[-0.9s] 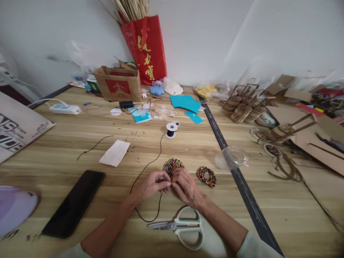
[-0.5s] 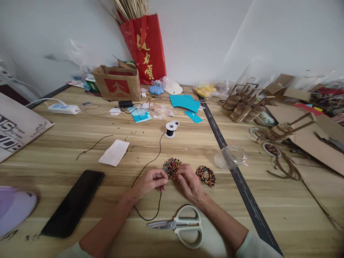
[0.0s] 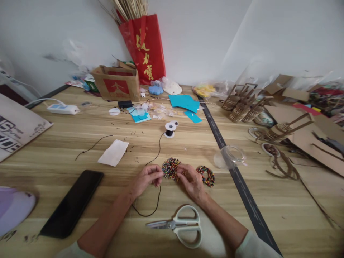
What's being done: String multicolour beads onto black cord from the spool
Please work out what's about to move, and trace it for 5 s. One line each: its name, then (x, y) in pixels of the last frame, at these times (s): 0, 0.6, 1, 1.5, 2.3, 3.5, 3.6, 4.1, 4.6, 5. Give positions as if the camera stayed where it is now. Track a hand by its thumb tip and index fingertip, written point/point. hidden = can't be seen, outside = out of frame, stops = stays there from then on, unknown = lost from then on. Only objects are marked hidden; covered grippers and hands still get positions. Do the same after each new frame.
left hand: (165, 174)/(160, 176) (166, 174)/(161, 176) (166, 176)/(161, 179) (166, 176)/(162, 179) (169, 179)/(164, 181) (171, 183)/(166, 184) stops
right hand: (178, 174)/(177, 168) (181, 173)/(177, 173) (179, 176)/(178, 178) (173, 180)/(172, 181) (173, 181)/(170, 182) (174, 182)/(172, 183) stops

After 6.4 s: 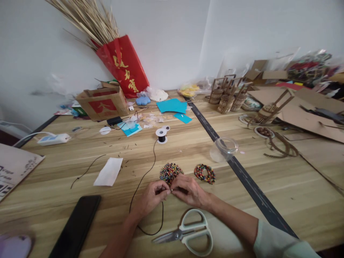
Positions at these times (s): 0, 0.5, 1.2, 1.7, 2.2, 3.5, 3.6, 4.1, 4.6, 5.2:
black cord: (132, 199) (132, 199) (132, 199) (132, 200) (132, 200) (131, 200) (131, 200) (130, 201) (130, 203) (128, 207)
small pale bead: (171, 191) (172, 191) (171, 190) (170, 190) hidden (161, 209) stops
left hand: (171, 191)/(168, 195) (171, 192)/(168, 195) (172, 193)/(169, 194) (172, 194)/(169, 194) (171, 193)/(168, 196) (167, 184)/(163, 187) (167, 184)/(163, 187) (168, 184)/(164, 188) (168, 186)/(164, 189) (168, 190)/(166, 192)
right hand: (172, 192)/(171, 194) (172, 193)/(171, 194) (172, 193)/(171, 194) (173, 193)/(171, 195) (173, 192)/(172, 193) (172, 185)/(169, 186) (172, 185)/(169, 186) (171, 186)/(170, 188) (171, 184)/(170, 187) (173, 187)/(171, 189)

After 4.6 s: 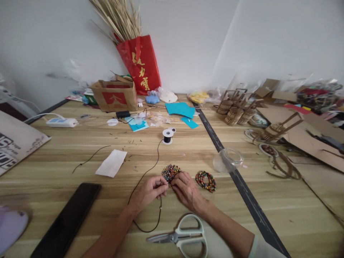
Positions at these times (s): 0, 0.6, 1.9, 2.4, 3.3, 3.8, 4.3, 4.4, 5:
black cord: (131, 196) (128, 200) (139, 180) (139, 181) (133, 191) (130, 196) stops
small pale bead: (160, 208) (159, 208) (154, 208) stops
left hand: (171, 187)/(165, 188) (170, 190)/(167, 192) (161, 179)/(160, 183) (161, 178)/(161, 180) (162, 180)/(161, 183) (163, 181)/(162, 185) (165, 184)/(164, 188) stops
right hand: (173, 185)/(171, 187) (175, 188)/(173, 189) (177, 186)/(176, 187) (175, 189)/(174, 190) stops

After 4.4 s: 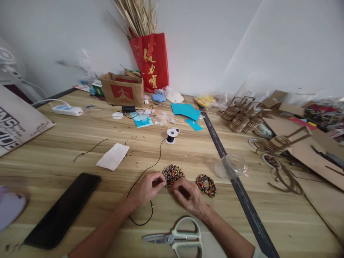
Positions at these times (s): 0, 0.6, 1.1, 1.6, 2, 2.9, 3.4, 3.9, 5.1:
left hand: (165, 183)/(164, 186) (164, 183)/(163, 187) (170, 188)/(166, 190) (171, 191)/(168, 193) stops

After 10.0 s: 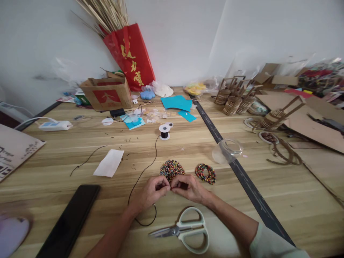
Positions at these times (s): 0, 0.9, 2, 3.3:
left hand: (169, 188)/(167, 191) (171, 189)/(169, 191) (172, 190)/(168, 190) (169, 195)/(166, 194)

